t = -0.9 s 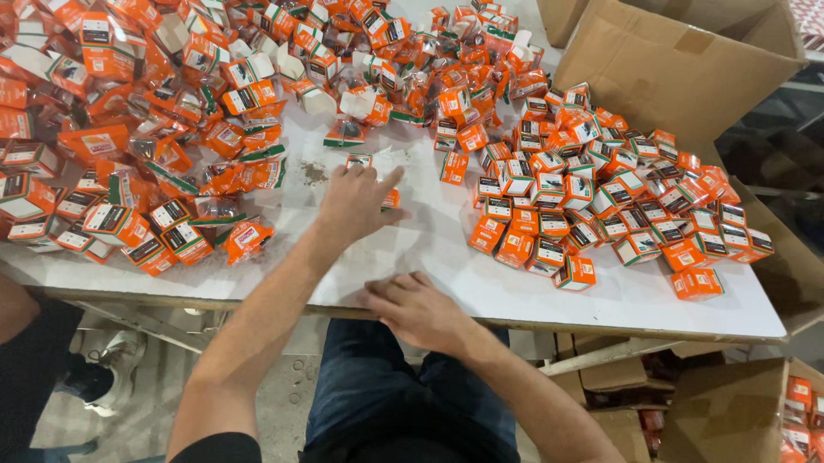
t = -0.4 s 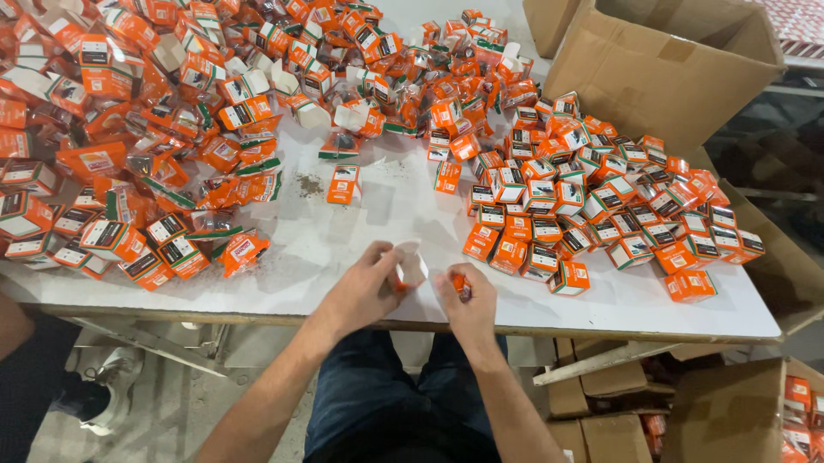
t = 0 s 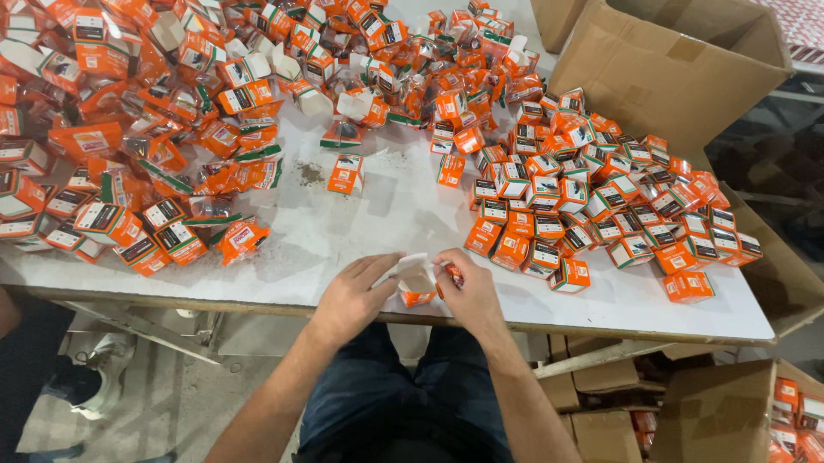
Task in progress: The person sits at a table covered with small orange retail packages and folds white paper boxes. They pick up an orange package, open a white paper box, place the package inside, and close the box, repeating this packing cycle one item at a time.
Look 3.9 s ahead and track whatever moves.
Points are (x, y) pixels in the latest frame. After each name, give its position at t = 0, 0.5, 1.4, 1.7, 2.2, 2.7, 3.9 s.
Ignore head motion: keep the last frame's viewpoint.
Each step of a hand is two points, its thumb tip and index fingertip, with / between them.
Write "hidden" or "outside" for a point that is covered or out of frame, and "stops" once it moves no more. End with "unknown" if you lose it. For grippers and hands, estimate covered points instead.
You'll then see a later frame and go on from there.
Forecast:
small orange and white paper box: (415, 284) (415, 276) (417, 274) (420, 275) (427, 275) (427, 282) (548, 218)
orange plastic packet: (452, 279) (460, 282) (417, 280) (418, 280) (430, 279) hidden hidden
left hand: (386, 294)/(394, 281) (411, 297)/(405, 260) (412, 303)/(413, 265) (413, 302)/(409, 272) (415, 301)/(419, 279) (416, 304)/(413, 285) (305, 179)/(303, 145)
right hand: (437, 268)/(439, 262) (452, 296)/(467, 266) (419, 282)/(424, 270) (425, 271)/(428, 268) (442, 288)/(445, 263) (434, 288)/(434, 263) (540, 243)/(556, 224)

